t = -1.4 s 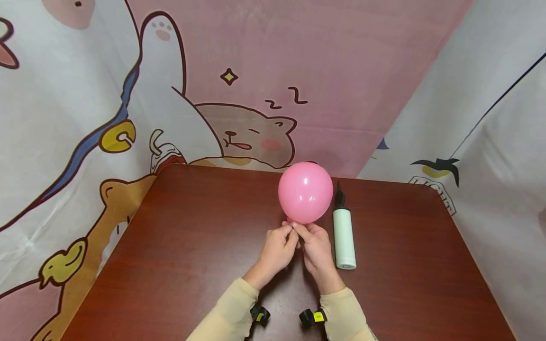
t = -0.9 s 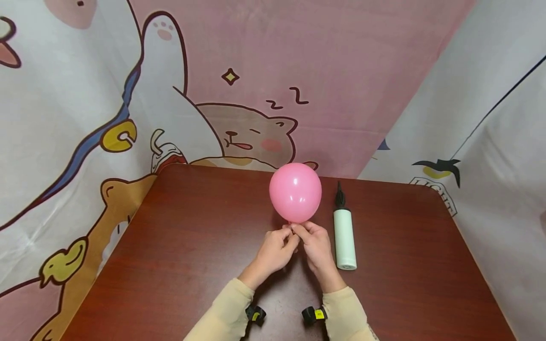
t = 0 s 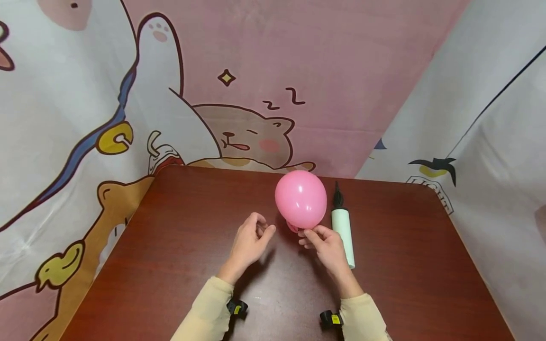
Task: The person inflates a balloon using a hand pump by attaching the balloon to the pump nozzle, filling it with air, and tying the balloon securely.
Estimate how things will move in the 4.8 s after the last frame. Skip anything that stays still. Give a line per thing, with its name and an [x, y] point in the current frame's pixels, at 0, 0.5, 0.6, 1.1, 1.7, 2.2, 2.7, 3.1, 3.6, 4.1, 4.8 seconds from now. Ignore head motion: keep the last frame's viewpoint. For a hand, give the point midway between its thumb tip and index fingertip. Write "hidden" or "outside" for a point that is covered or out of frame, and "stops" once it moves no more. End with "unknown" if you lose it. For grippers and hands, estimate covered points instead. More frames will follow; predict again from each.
pink balloon: [300, 199] [335, 194] [342, 194] [374, 191] [397, 187] [408, 189] [412, 191] [401, 192] [398, 197] [399, 201] [405, 208]
left hand: [276, 226] [258, 217] [256, 216] [244, 212] [230, 207] [221, 207] [220, 209] [223, 211] [237, 213] [258, 218] [290, 221]
right hand: [310, 233] [337, 229] [344, 228] [373, 225] [399, 220] [411, 217] [417, 218] [417, 219] [414, 223] [396, 225] [381, 224]

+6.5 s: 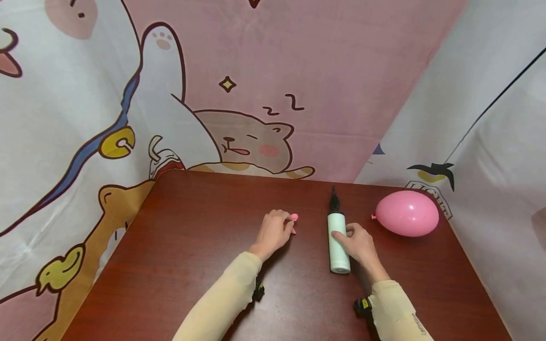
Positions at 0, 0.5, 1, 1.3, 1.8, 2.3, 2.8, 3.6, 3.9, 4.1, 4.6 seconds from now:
pink balloon: [293, 222] [273, 219] [263, 210] [259, 210] [251, 206] [253, 203] [256, 201] [263, 195] [263, 196] [264, 195] [255, 196]
mint green hand pump: [338, 238] [320, 240] [309, 248] [305, 256] [304, 267] [302, 268] [297, 268] [290, 267] [289, 267] [287, 268] [284, 271]
left hand: [298, 222] [280, 214] [273, 213] [268, 211] [262, 206] [269, 212] [273, 211] [274, 200] [277, 206] [278, 209] [273, 198]
right hand: [347, 232] [328, 234] [313, 241] [307, 250] [304, 261] [302, 262] [297, 262] [291, 259] [289, 259] [286, 260] [285, 261]

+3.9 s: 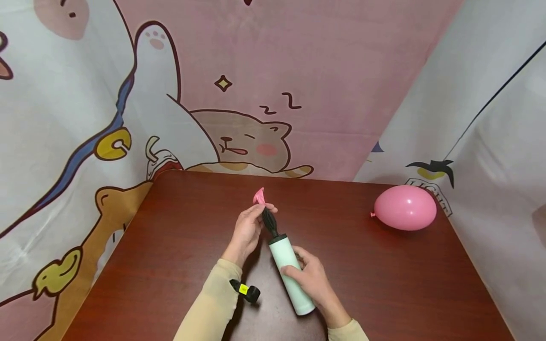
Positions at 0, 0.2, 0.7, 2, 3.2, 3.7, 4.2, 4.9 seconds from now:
pink balloon: [259, 197] [260, 197] [252, 197] [217, 165] [206, 155] [235, 163] [208, 152] [215, 154]
mint green hand pump: [288, 267] [286, 269] [283, 271] [280, 259] [281, 255] [276, 240] [279, 252] [280, 251]
left hand: [275, 206] [276, 209] [271, 198] [235, 177] [226, 169] [254, 183] [229, 168] [238, 174]
right hand: [288, 260] [285, 260] [283, 262] [282, 265] [286, 257] [277, 242] [281, 255] [284, 253]

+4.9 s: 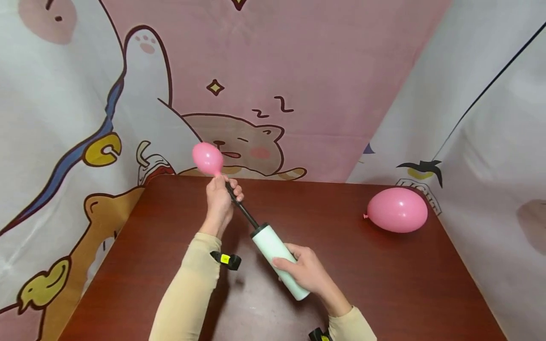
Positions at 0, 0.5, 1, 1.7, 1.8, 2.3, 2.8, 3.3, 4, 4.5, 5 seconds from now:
pink balloon: [207, 158] [221, 162] [200, 157] [217, 168] [215, 164] [209, 165] [197, 163] [217, 166] [190, 159] [207, 167] [195, 164]
left hand: [231, 178] [240, 183] [225, 177] [241, 189] [236, 186] [233, 187] [225, 185] [241, 191] [220, 181] [232, 191] [224, 188]
right hand: [279, 256] [272, 247] [277, 256] [271, 249] [272, 252] [274, 259] [277, 263] [275, 257] [280, 268] [272, 256] [276, 264]

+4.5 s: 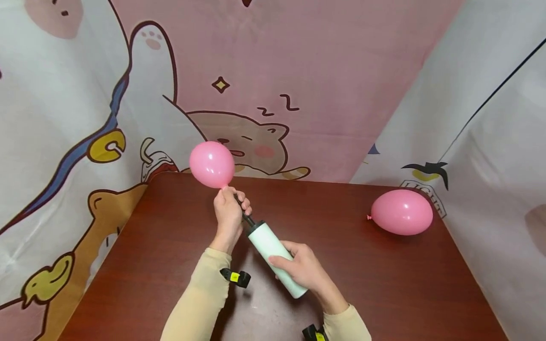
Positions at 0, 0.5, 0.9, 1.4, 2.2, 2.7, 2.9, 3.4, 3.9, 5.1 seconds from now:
pink balloon: [212, 165] [200, 162] [221, 164] [194, 151] [197, 148] [225, 162] [218, 159] [202, 155] [214, 157] [194, 148]
mint green hand pump: [272, 253] [277, 260] [275, 253] [284, 263] [278, 263] [274, 255] [275, 260] [278, 265] [275, 258] [283, 268]
left hand: [236, 189] [228, 186] [246, 192] [225, 178] [224, 176] [249, 193] [239, 188] [231, 182] [240, 187] [226, 180]
right hand: [275, 256] [280, 264] [277, 255] [285, 266] [281, 265] [274, 258] [276, 263] [280, 266] [277, 260] [285, 271]

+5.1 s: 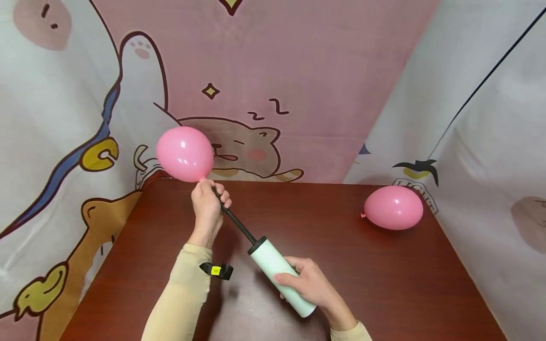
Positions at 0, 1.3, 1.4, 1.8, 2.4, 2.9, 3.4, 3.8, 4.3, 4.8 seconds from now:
pink balloon: [185, 153] [207, 160] [226, 162] [221, 157] [237, 165] [193, 153] [232, 163] [198, 151] [219, 163] [181, 154]
mint green hand pump: [276, 269] [283, 266] [282, 262] [285, 266] [280, 257] [281, 264] [279, 259] [282, 269] [279, 258] [282, 268]
left hand: [218, 184] [237, 191] [249, 196] [243, 190] [253, 198] [231, 182] [250, 198] [227, 186] [243, 195] [217, 183]
right hand: [279, 271] [284, 271] [283, 265] [286, 270] [281, 259] [284, 267] [279, 259] [283, 272] [279, 261] [284, 274]

